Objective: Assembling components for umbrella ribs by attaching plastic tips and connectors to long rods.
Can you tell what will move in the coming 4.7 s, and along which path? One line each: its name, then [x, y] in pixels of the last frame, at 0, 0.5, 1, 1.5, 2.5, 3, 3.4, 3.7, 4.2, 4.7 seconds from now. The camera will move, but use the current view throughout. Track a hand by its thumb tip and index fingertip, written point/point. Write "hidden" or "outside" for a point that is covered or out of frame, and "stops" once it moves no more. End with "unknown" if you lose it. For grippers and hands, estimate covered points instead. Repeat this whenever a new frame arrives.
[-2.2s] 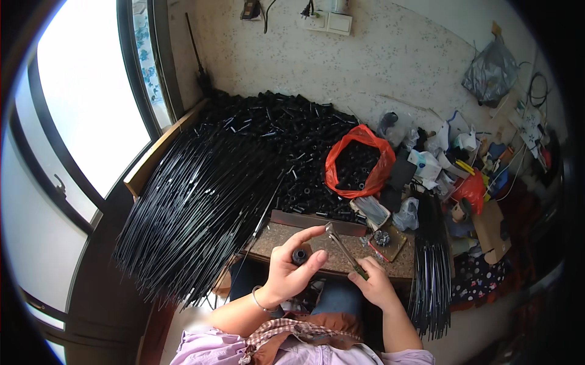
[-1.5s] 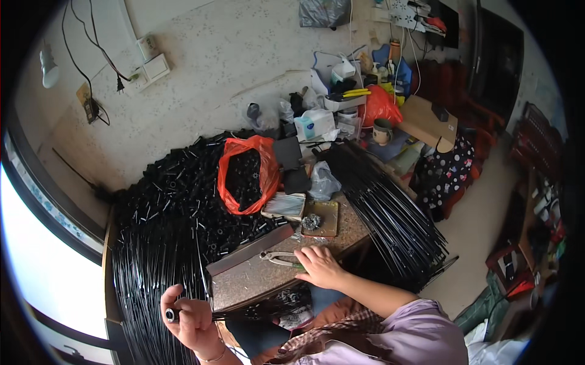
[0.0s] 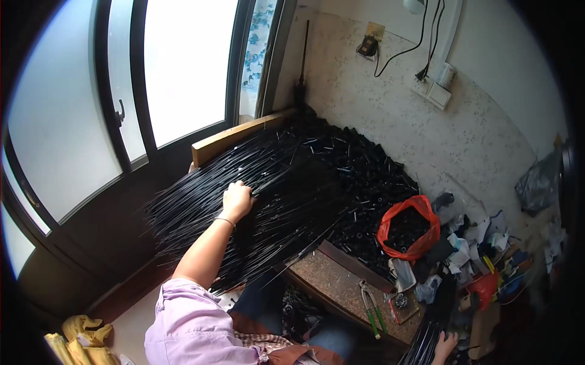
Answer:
bundle of black umbrella ribs: [259, 189] [248, 167] [292, 144] [399, 192] [393, 263] [384, 273] [387, 267] [382, 253] [360, 310] [355, 299]
pair of black umbrella ribs: hidden hidden hidden hidden hidden [267, 191] [339, 194] [377, 252] hidden hidden
left hand: [253, 199]/[248, 195] [240, 178]/[238, 181] [299, 157]/[287, 151] [404, 203]/[399, 207] [261, 225]/[254, 222] [258, 204]/[251, 201] [348, 197]/[355, 196] [394, 258]/[396, 259] [342, 330]/[345, 325] [338, 310]/[356, 285]
right hand: [444, 334]/[450, 335] [360, 312]/[366, 304] [371, 315]/[371, 307] [374, 318]/[374, 310] [378, 305]/[373, 295] [371, 312]/[369, 300] [371, 303]/[373, 293] [341, 317]/[349, 303] [396, 271]/[371, 269] [415, 301]/[369, 301]

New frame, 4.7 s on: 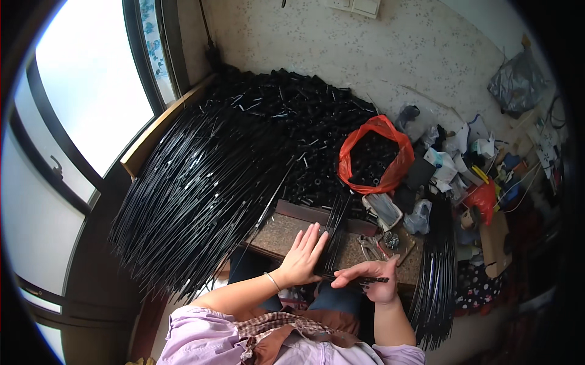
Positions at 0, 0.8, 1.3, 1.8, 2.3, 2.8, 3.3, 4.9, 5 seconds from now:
bundle of black umbrella ribs: [331, 260] [326, 242] [323, 245] [326, 246] [331, 236] [331, 231] [329, 238] stops
thin metal tie wire: hidden hidden hidden hidden hidden [367, 239] [359, 257] [357, 260] [353, 260]
left hand: [322, 272]/[330, 240] [322, 281]/[338, 271] [321, 280]/[336, 271] [330, 278]/[335, 271] [345, 278]/[356, 269] [348, 255]/[353, 247] [351, 262]/[356, 255] [346, 277]/[354, 259] [344, 277]/[351, 259]
right hand: [400, 249]/[344, 262] [327, 278]/[322, 262] [322, 282]/[319, 271] [334, 279]/[326, 257] [379, 214]/[381, 213] [375, 234]/[373, 226] [372, 265]/[369, 256] [369, 274]/[363, 261] [366, 274]/[359, 262]

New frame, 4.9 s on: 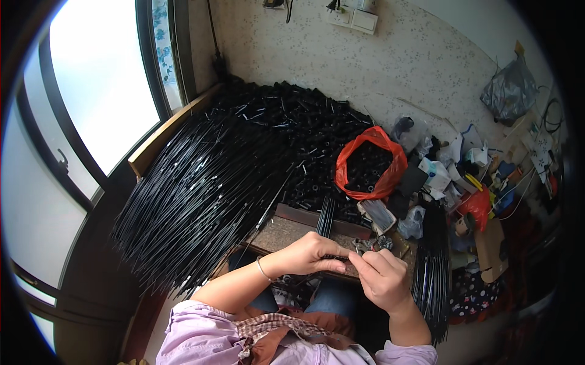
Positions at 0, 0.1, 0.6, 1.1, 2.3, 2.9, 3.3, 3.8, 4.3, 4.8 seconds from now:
bundle of black umbrella ribs: [323, 234] [321, 233] [320, 234] [321, 254] [311, 265] [308, 270] [310, 259] [306, 270] stops
thin metal tie wire: [350, 254] [346, 253] [343, 257] [325, 260] [298, 275] [313, 289] [320, 296] hidden hidden hidden
thin metal tie wire: hidden hidden hidden hidden hidden hidden [375, 214] [330, 221] stops
left hand: [341, 271]/[348, 255] [339, 271]/[346, 255] [340, 276]/[346, 261] [328, 279]/[333, 253] [308, 272]/[331, 248] [302, 273]/[324, 245] [299, 295]/[317, 258] [300, 285]/[319, 255] stops
right hand: [362, 268]/[356, 254] [359, 267]/[352, 254] [353, 261]/[348, 253] [338, 261]/[335, 248] [320, 287]/[312, 274] [300, 328]/[287, 316] [377, 218]/[378, 215] [342, 225]/[337, 222] stops

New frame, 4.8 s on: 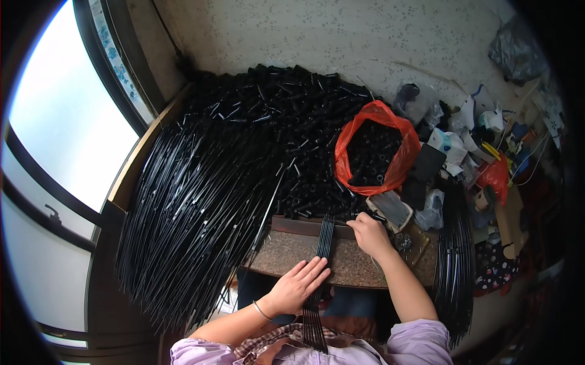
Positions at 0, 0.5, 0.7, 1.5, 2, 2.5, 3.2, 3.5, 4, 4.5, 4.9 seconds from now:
bundle of black umbrella ribs: [316, 281] [317, 284] [316, 285] [317, 287] [318, 288] [317, 289] [318, 289] [317, 288] [319, 295] [381, 353] [259, 256]
thin metal tie wire: hidden hidden hidden hidden [393, 204] [345, 226] [338, 225] [338, 224] [328, 232] hidden hidden
right hand: [354, 228]/[349, 225] [347, 226]/[341, 223] [348, 222]/[347, 220] [348, 217]/[348, 212] [392, 208]/[394, 207] [359, 227]/[355, 224] [355, 227]/[350, 225] [349, 224]/[345, 219] [335, 312]/[316, 273] unknown

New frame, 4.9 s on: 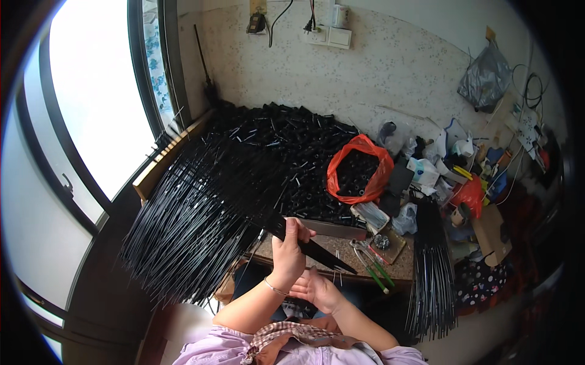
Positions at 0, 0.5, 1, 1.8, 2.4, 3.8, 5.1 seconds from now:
bundle of black umbrella ribs: [270, 222] [363, 240] [316, 284] [321, 288] [325, 291] [315, 309] [303, 314]
thin metal tie wire: hidden hidden hidden hidden hidden [330, 267] [311, 272]
black plastic umbrella runner: hidden hidden hidden [301, 134] [318, 128] [304, 223] [307, 267]
left hand: [293, 221]/[302, 234] [334, 283]/[341, 262] [315, 240]/[340, 225] [306, 138]/[300, 131] [320, 142]/[320, 140] [305, 228]/[303, 221] [300, 271]/[304, 264]
right hand: [319, 267]/[299, 271] [366, 235]/[352, 231] [321, 265]/[313, 263] [327, 262]/[322, 262] [334, 271]/[327, 270] [333, 268]/[331, 268] [312, 274]/[316, 270]

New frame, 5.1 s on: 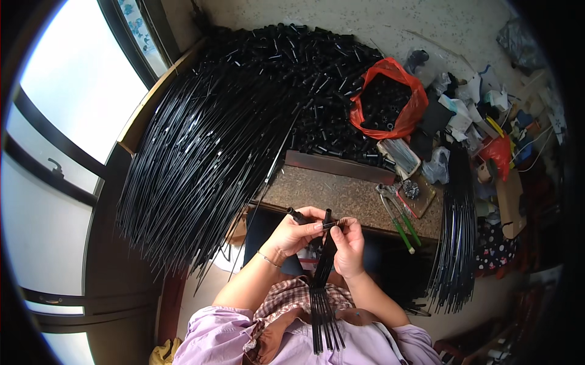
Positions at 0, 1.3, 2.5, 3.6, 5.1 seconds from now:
bundle of black umbrella ribs: [321, 278] [319, 281] [323, 281] [322, 284] [314, 249]
thin metal tie wire: [333, 225] [315, 228] [330, 225] [344, 234] hidden
black plastic umbrella runner: [328, 220] [316, 223] [334, 207] [350, 218] [324, 237]
black plastic connector cap: [296, 216] [294, 220] hidden [318, 234] hidden
left hand: [320, 225]/[324, 215] [314, 233]/[313, 224] [332, 216]/[332, 204] [334, 237]/[331, 235] [321, 269]/[330, 244]
right hand: [334, 228]/[339, 223] [325, 234]/[313, 229] [332, 235]/[326, 231] [345, 246]/[337, 231] [324, 258]/[327, 246]

